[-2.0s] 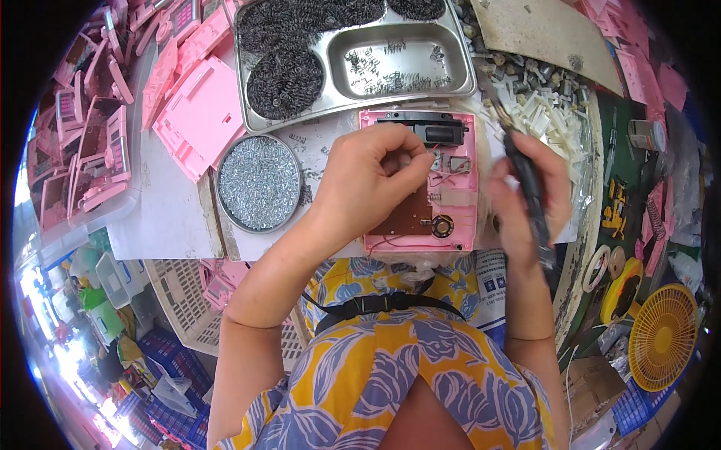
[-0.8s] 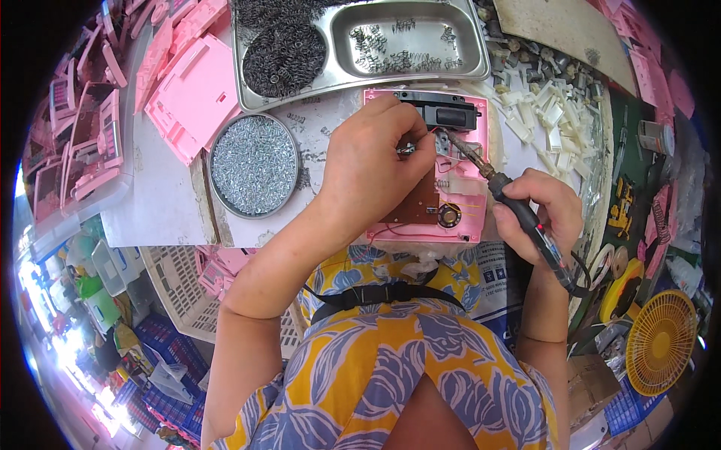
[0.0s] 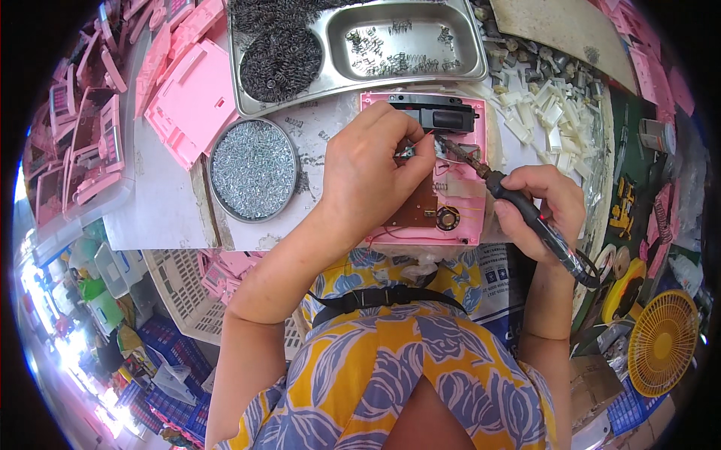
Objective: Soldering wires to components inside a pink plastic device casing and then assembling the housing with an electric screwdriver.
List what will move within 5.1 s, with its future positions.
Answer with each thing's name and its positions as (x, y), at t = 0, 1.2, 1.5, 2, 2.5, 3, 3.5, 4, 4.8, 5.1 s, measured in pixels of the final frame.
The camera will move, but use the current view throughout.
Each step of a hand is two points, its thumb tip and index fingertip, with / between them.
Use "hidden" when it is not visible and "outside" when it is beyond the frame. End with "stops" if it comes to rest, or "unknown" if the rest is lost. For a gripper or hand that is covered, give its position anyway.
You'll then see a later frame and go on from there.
black soldering iron: (520, 205) (544, 215) (561, 219) (576, 208) (512, 211) (547, 270) (533, 263) (554, 270) (533, 268) (546, 274)
left hand: (426, 140)/(413, 139) (420, 135)/(412, 136) (440, 180)/(428, 156) (447, 210)/(450, 196) (449, 200)/(450, 192) (441, 216)/(454, 204) (441, 214)/(451, 203) (440, 215)/(451, 208) (437, 226)/(456, 216) (433, 226)/(451, 215)
right hand: (498, 202)/(507, 180) (526, 219)/(544, 195) (546, 218)/(563, 196) (546, 222)/(575, 190) (480, 206)/(501, 171) (534, 276)/(540, 256) (520, 269)/(523, 250) (544, 276)/(549, 253) (519, 276)/(521, 256) (534, 283)/(538, 261)

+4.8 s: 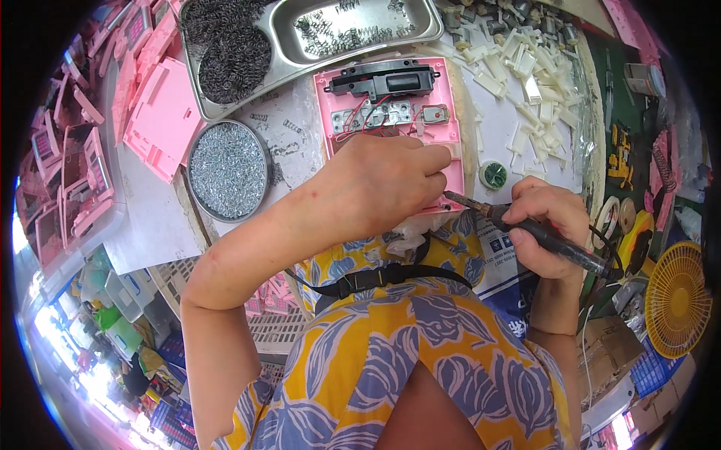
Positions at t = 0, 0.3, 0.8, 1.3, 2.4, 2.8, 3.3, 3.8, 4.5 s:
black soldering iron: (527, 228) (543, 233) (656, 292) hidden (642, 247) stops
left hand: (416, 197)/(434, 183) (412, 197)/(430, 182) (410, 186)/(428, 174) (401, 193)/(419, 165) (387, 139)/(413, 120) (391, 138)/(414, 119) (391, 139)/(413, 121) (383, 151)/(400, 124) (385, 199)/(412, 136)
right hand: (511, 238)/(511, 216) (529, 244)/(530, 219) (661, 290)/(663, 288) (669, 217)/(663, 197) (446, 120)/(462, 121) (447, 116)/(461, 113) (449, 116)/(464, 124) (443, 117)/(458, 120) unknown

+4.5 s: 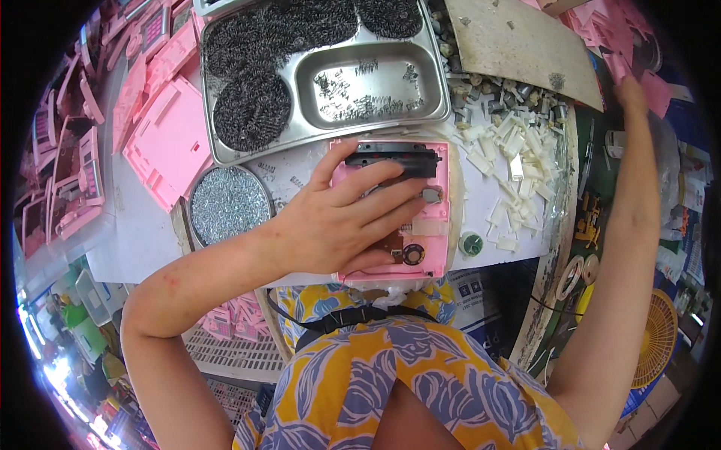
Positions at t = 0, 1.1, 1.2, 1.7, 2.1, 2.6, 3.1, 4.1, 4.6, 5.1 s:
pink plastic back cover: hidden (486, 154) (477, 155) (416, 198) (388, 201) (397, 194) (398, 192) (390, 208) stops
gray electric screwdriver: hidden hidden hidden hidden hidden hidden hidden (568, 165) (503, 432) (536, 363)
left hand: (378, 258)/(409, 206) (430, 290)/(441, 198) (425, 279)/(436, 188) (368, 239)/(356, 168) (349, 255)/(330, 206) (357, 263)/(336, 194) (334, 275)/(320, 265) (339, 250)/(331, 244) (399, 278)/(401, 272) (417, 255)/(392, 264)
right hand: (619, 83)/(625, 78) (510, 272)/(529, 202) (495, 272)/(516, 198) (436, 253)/(475, 194) (418, 250)/(434, 182) (424, 242)/(442, 181) (361, 270)/(338, 234) (502, 215)/(442, 39) (473, 421)/(512, 367) (471, 339)/(495, 318)

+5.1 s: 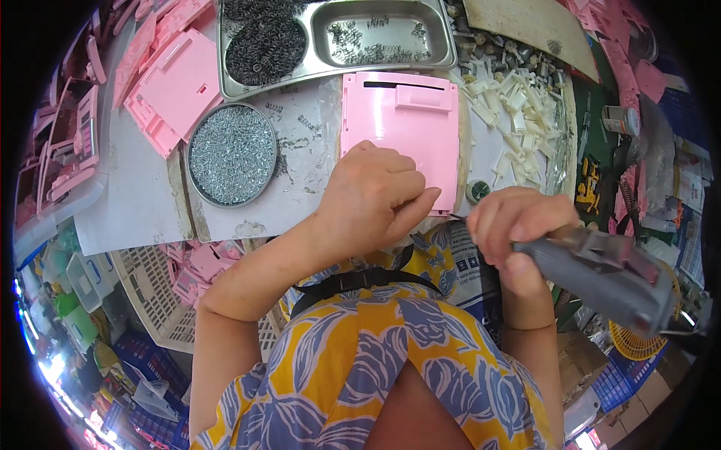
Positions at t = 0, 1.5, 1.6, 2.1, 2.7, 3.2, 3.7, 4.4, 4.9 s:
gray electric screwdriver: (575, 270) (554, 282) (594, 277) (617, 264) (604, 153) (625, 261) (611, 247) (623, 189) (580, 81)
left hand: (426, 195)/(400, 202) (430, 213)/(430, 206) (432, 215)/(438, 206) (417, 190)/(418, 172) (222, 125)/(216, 135) (418, 212)/(420, 199) (418, 211)/(417, 199) (413, 174)/(401, 170) (414, 171)/(398, 169)
right hand: (496, 263)/(521, 234) (485, 282)/(491, 250) (535, 317)/(541, 266) (582, 278)/(589, 216) (549, 152)/(542, 113) (590, 318)/(609, 237) (580, 296)/(591, 221) (578, 174)/(578, 130) (492, 58)/(501, 51)

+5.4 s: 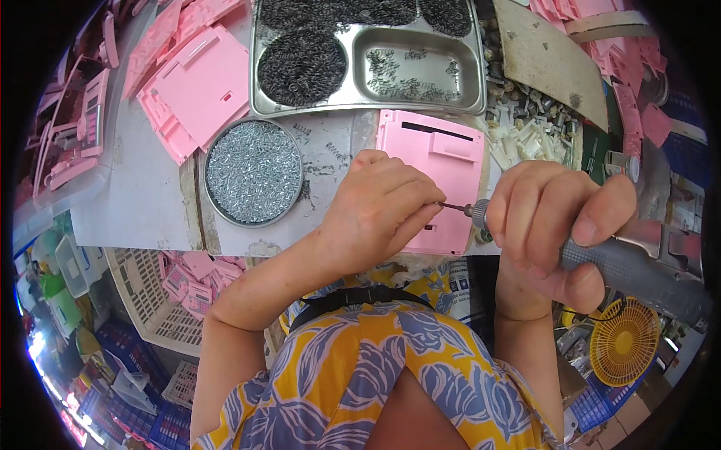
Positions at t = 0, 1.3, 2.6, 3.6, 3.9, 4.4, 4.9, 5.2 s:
pink casing with circuit board: hidden hidden hidden hidden hidden hidden (396, 233) (172, 329)
pink plastic back cover: (428, 180) (428, 180) (428, 180) (428, 180) (428, 180) (428, 180) (399, 230) (171, 330)
gray electric screwdriver: (608, 261) (585, 244) (534, 172) (550, 301) (526, 293) (484, 340) (673, 270) (655, 188)
left hand: (427, 209)/(434, 200) (371, 223)/(358, 213) (275, 160)/(260, 166) (368, 243)/(368, 233) (362, 234)/(387, 207) (374, 225)/(390, 208) (415, 232)/(415, 187) (158, 295)/(147, 284)
right hand: (587, 298)/(593, 228) (534, 294)/(525, 209) (358, 178)/(395, 151) (455, 370)/(469, 289) (406, 319)/(423, 276) (358, 320)/(372, 298) (686, 321)/(692, 261) (633, 207)/(632, 146)

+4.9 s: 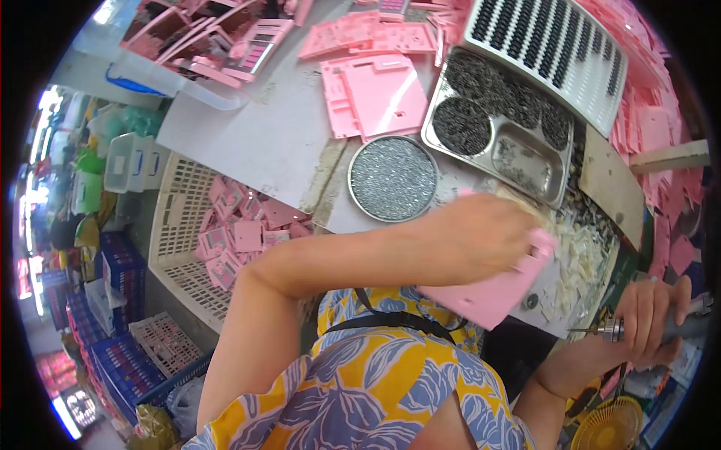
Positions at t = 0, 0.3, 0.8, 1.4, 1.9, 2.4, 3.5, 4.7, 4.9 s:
pink casing with circuit board: (490, 264) (228, 260) hidden hidden hidden hidden hidden hidden hidden
pink plastic back cover: (490, 264) (229, 259) hidden hidden hidden hidden hidden hidden hidden
gray electric screwdriver: (665, 327) (661, 282) (653, 211) hidden hidden (623, 191) stops
pink casing with circuit board and loose wires: (259, 48) (259, 48) (261, 31) (533, 212) (525, 260) (513, 241) (506, 244) stops
left hand: (503, 268)/(514, 237) (239, 223)/(232, 208) (259, 39)/(253, 33) (466, 229)/(470, 190) (491, 249)/(501, 229) (481, 232)/(496, 204) (464, 307)/(480, 300) (450, 283)/(462, 273) (446, 284)/(456, 277)
right hand: (673, 348)/(678, 308) (642, 282)/(649, 246) (633, 236)/(660, 220) (443, 274)/(465, 214) (561, 260)/(536, 232) (534, 252)/(554, 230) (488, 317)/(496, 292) (462, 298)/(471, 288) (580, 207)/(583, 202)

